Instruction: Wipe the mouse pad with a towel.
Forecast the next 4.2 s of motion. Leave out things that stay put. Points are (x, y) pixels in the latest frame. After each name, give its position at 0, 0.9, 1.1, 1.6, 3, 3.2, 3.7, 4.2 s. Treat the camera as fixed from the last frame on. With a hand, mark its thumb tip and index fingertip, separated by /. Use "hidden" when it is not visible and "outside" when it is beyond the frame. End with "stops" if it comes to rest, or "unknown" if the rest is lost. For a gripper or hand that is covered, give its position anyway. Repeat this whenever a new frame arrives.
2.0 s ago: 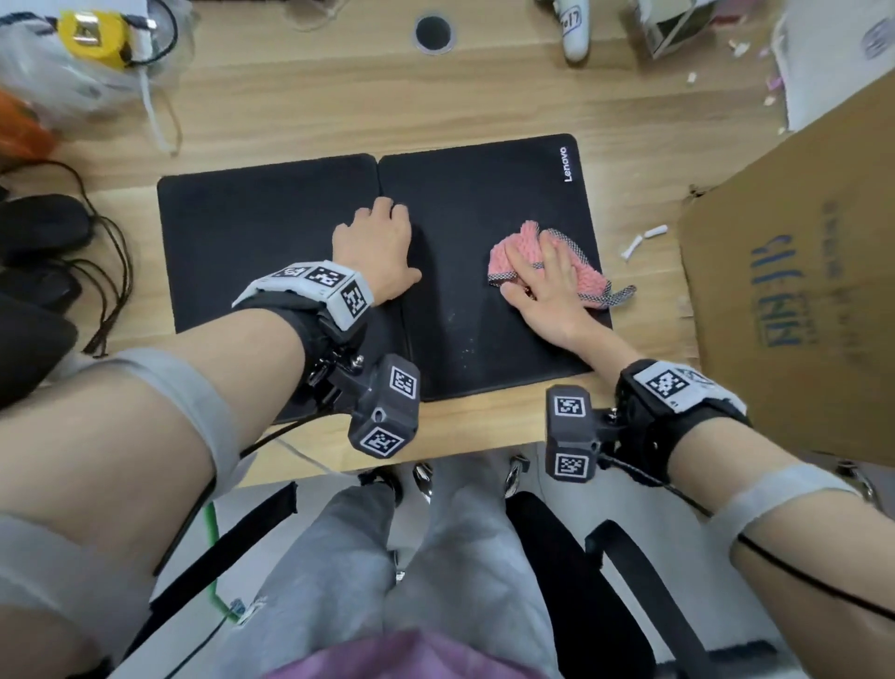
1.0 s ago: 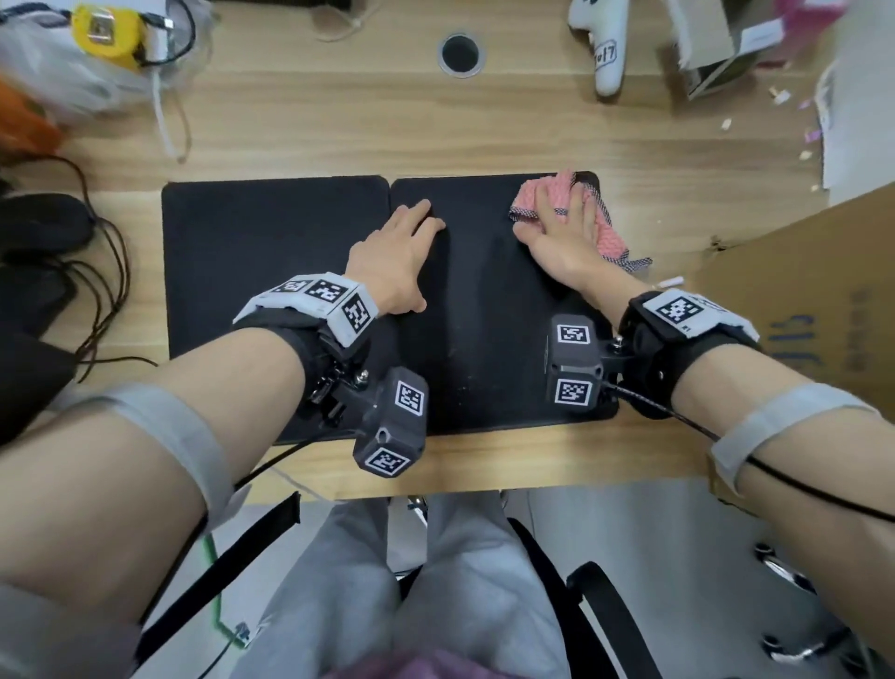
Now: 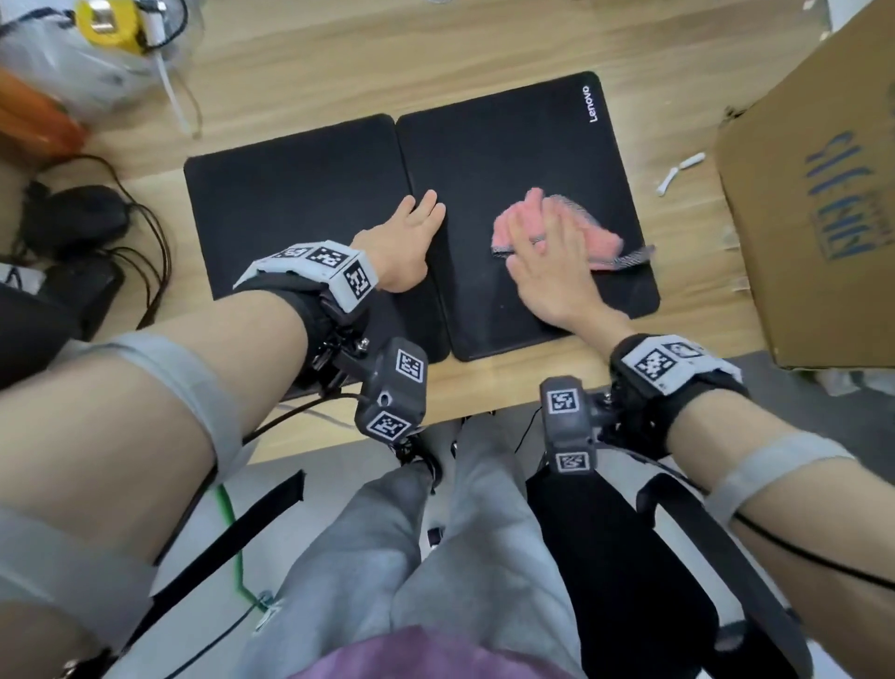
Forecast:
pink towel: (559, 230) (530, 270) (528, 280) (491, 274) (477, 307) (592, 275) (521, 300) (510, 316)
left hand: (398, 254)/(437, 208) (404, 258)/(434, 203) (401, 254)/(436, 204) (411, 242)/(435, 202) (406, 249)/(434, 203) (405, 246)/(436, 201) (454, 269)/(430, 210) (453, 267)/(441, 205)
right hand: (517, 256)/(515, 213) (499, 300)/(475, 263) (490, 303)/(473, 269) (459, 305)/(438, 277) (453, 344)/(426, 326) (559, 295)/(548, 254) (496, 322)/(470, 289) (478, 349)/(457, 317)

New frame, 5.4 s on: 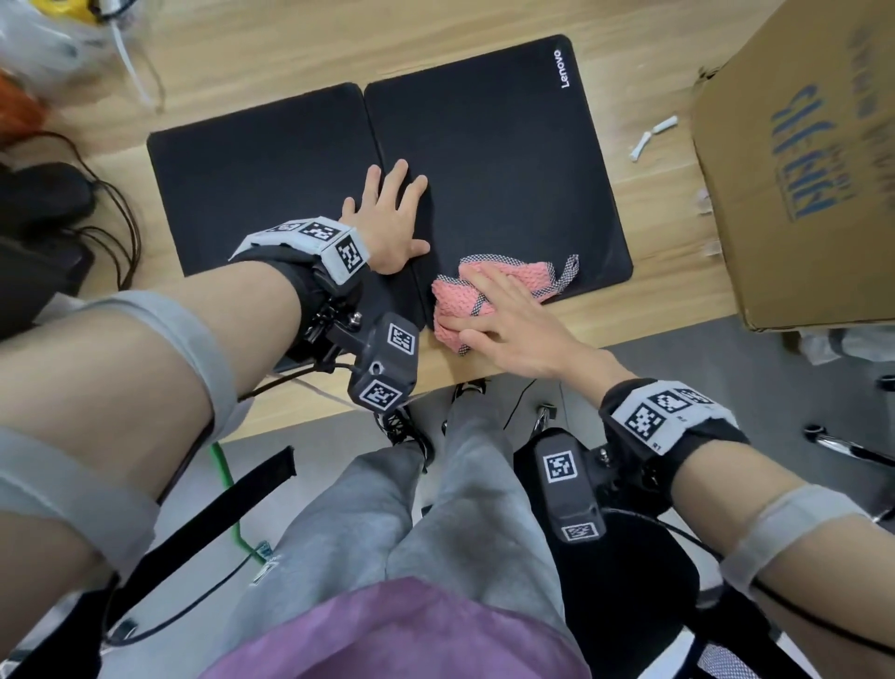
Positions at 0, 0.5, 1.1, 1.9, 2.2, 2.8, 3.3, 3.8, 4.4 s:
pink towel: (489, 291) (471, 278) (469, 233) (490, 286) (604, 270) (589, 209) (559, 110) (498, 193) (514, 254)
left hand: (424, 244)/(415, 179) (424, 245)/(416, 180) (426, 246)/(417, 180) (423, 245)/(416, 179) (417, 246)/(429, 154) (414, 246)/(433, 154) (424, 214)/(412, 143) (405, 225)/(399, 162) (350, 248)/(396, 198)
right hand: (461, 330)/(439, 319) (436, 318)/(413, 308) (484, 249)/(474, 218) (515, 289)/(496, 283) (628, 277)/(613, 266) (620, 202)/(592, 190) (584, 89)/(558, 84) (511, 179)/(495, 173) (531, 247)/(511, 243)

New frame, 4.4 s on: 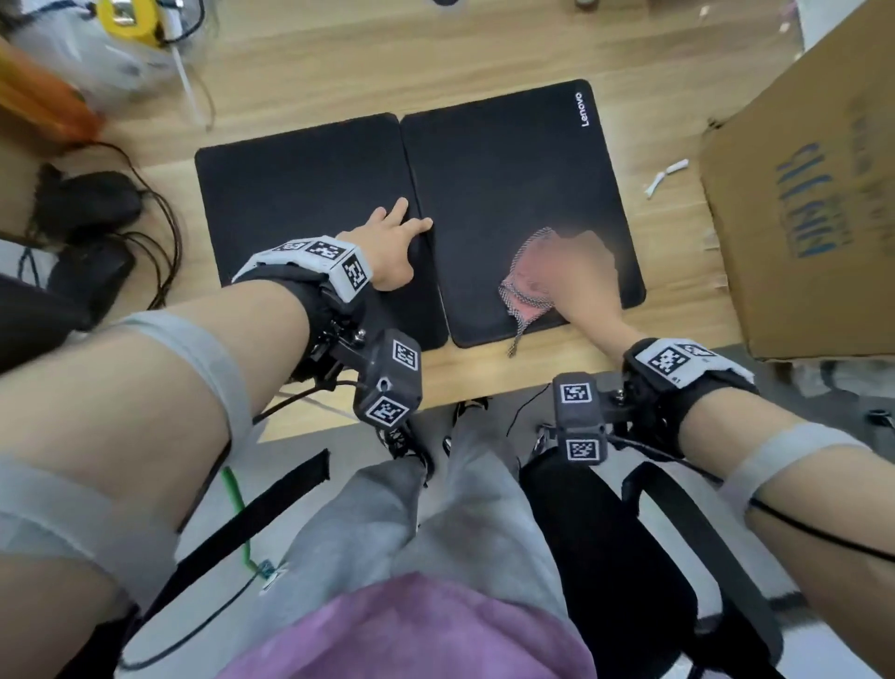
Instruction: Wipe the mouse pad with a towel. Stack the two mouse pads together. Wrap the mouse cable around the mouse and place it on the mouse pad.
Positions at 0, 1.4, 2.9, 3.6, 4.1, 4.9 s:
pink towel: (531, 277) outside stops
black mouse pad: (316, 241) (324, 245) (475, 231) (522, 216) (461, 204) (461, 208)
left hand: (383, 265)/(427, 220) (248, 268)/(222, 254) (379, 234)/(373, 227) (447, 222)/(425, 220) (392, 203)/(381, 217) (133, 271)/(71, 258)
right hand: (552, 272)/(532, 267) (424, 214)/(416, 207) (584, 213)/(583, 216) (632, 213)/(623, 214) (555, 201)/(553, 208) (370, 221)/(370, 198)

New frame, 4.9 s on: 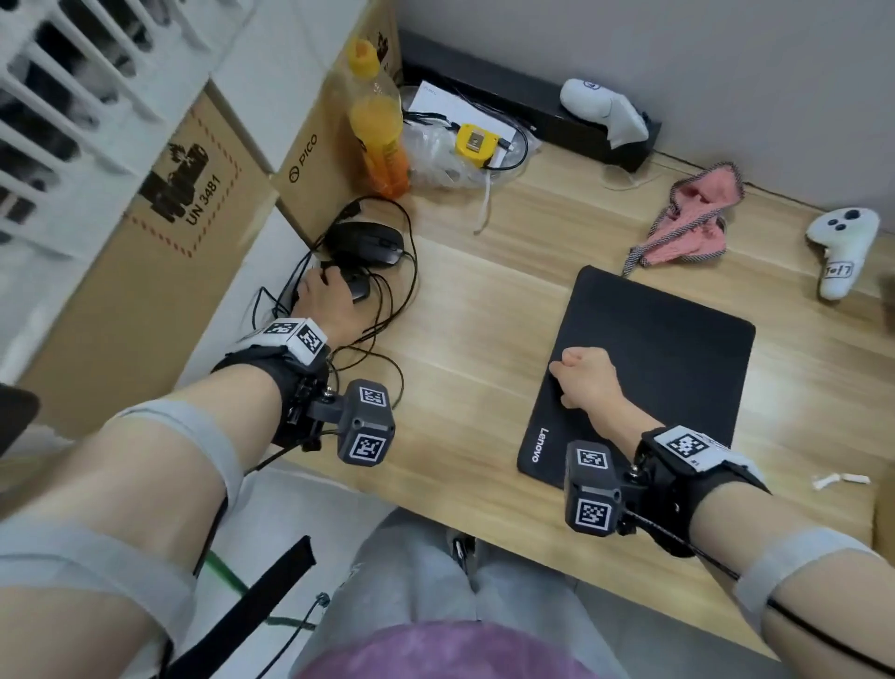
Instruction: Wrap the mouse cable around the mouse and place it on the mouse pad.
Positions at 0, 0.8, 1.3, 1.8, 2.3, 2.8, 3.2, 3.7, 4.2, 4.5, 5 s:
black wired mouse: (340, 284) (400, 272) (506, 275) (550, 260) (652, 233) (560, 315) (560, 257) (555, 367) (570, 266) (566, 344) (562, 280)
left hand: (368, 309)/(332, 274) (404, 299)/(407, 248) (518, 326)/(512, 254) (565, 321)/(554, 239) (661, 257)/(661, 211) (578, 313)/(569, 304) (574, 252)/(561, 244) (561, 352)/(568, 354) (586, 267)/(574, 249) (569, 347)/(583, 331) (575, 281)/(565, 262)
right hand: (560, 371)/(582, 365) (469, 307)/(464, 313) (570, 301)/(566, 305) (577, 289)/(586, 248) (597, 314)/(571, 298) (639, 260)/(644, 295) (567, 301)/(544, 320) (586, 320)/(602, 346) (580, 320)/(569, 360) (624, 279)/(637, 323) (578, 337)/(557, 356)

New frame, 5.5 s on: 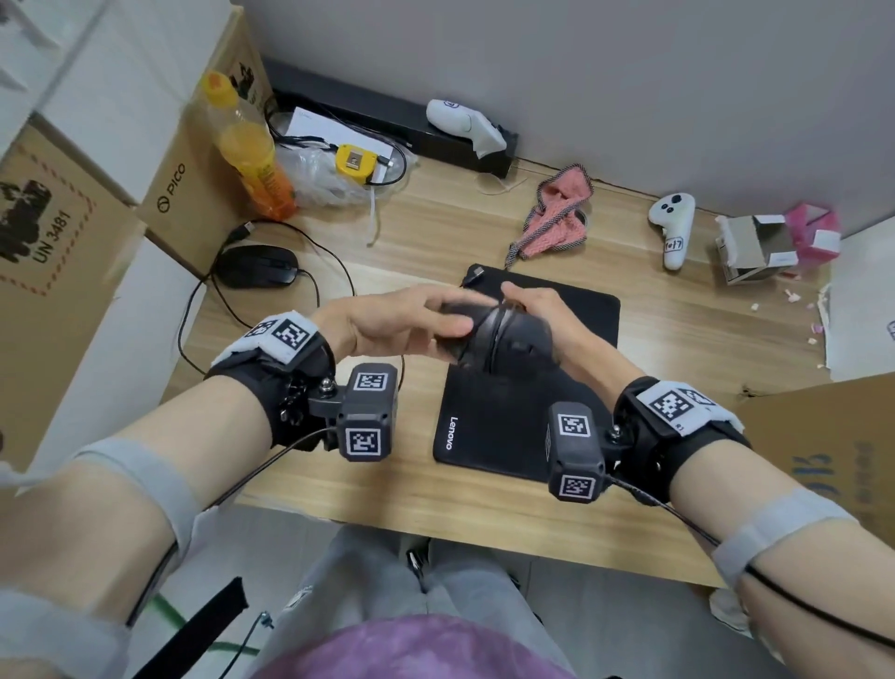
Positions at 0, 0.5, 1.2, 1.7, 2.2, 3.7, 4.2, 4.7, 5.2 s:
black wired mouse: (496, 339) (457, 343) (494, 351) (563, 292) (580, 334) (576, 324) stops
black wired mouse: (257, 266) (257, 266) (257, 266) (257, 266) (257, 266) (340, 284) (454, 241) (416, 265) (416, 240)
left hand: (482, 335)/(505, 315) (457, 350)/(472, 330) (487, 355)/(502, 335) (552, 287)/(558, 266) (572, 342)/(554, 329) (343, 317)/(322, 282) (451, 262)/(447, 230) (428, 287)/(414, 248) (421, 241)/(409, 234)
right hand: (503, 287)/(510, 311) (491, 285)/(515, 323) (520, 289)/(544, 322) (567, 301)/(555, 284) (582, 346)/(583, 328) (405, 296)/(389, 274) (421, 297)/(402, 290) (439, 281)/(438, 321) (434, 286)/(429, 310)

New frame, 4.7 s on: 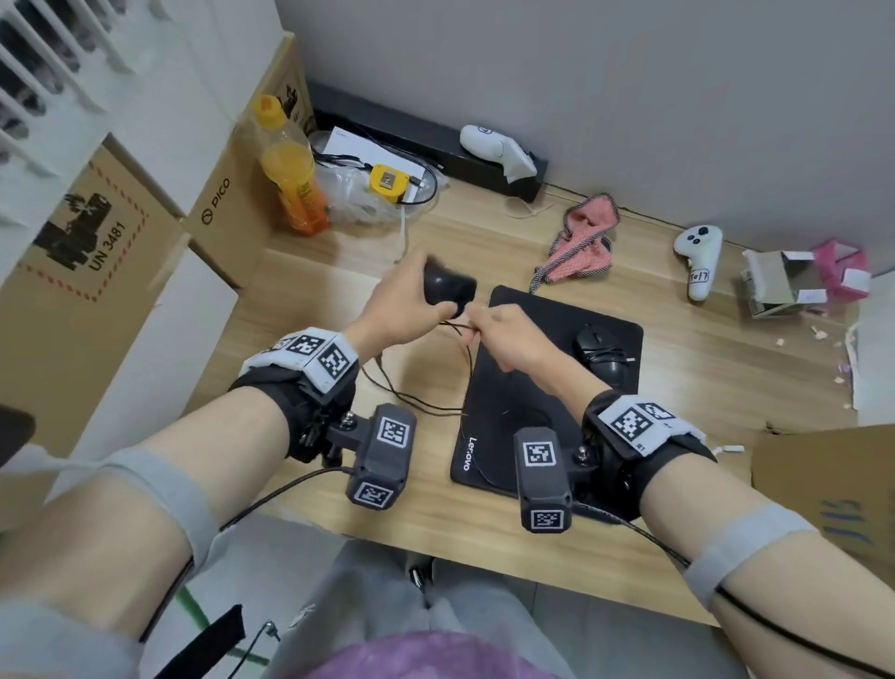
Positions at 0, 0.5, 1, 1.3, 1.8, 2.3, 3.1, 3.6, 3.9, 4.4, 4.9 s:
black wired mouse: (446, 286) (448, 262) (448, 342) (481, 261) (470, 333) (444, 277) (446, 306) (445, 254) (466, 349) (452, 271) (483, 345)
left hand: (457, 308)/(445, 269) (455, 265)/(442, 256) (454, 337)/(448, 324) (466, 258)/(477, 252) (473, 330)/(469, 315) (459, 288)/(443, 254) (448, 308)/(445, 283) (448, 256)/(436, 238) (463, 339)/(470, 329) (455, 270)/(442, 260) (475, 324)/(485, 324)
right hand: (469, 303)/(466, 342) (463, 307)/(458, 332) (476, 284)/(483, 327) (490, 301)/(480, 329) (487, 276)/(500, 310) (461, 300)/(470, 334) (470, 280)/(490, 311) (470, 291)/(478, 324) (478, 282)/(501, 325) (466, 294)/(466, 335) (497, 267)/(501, 304)

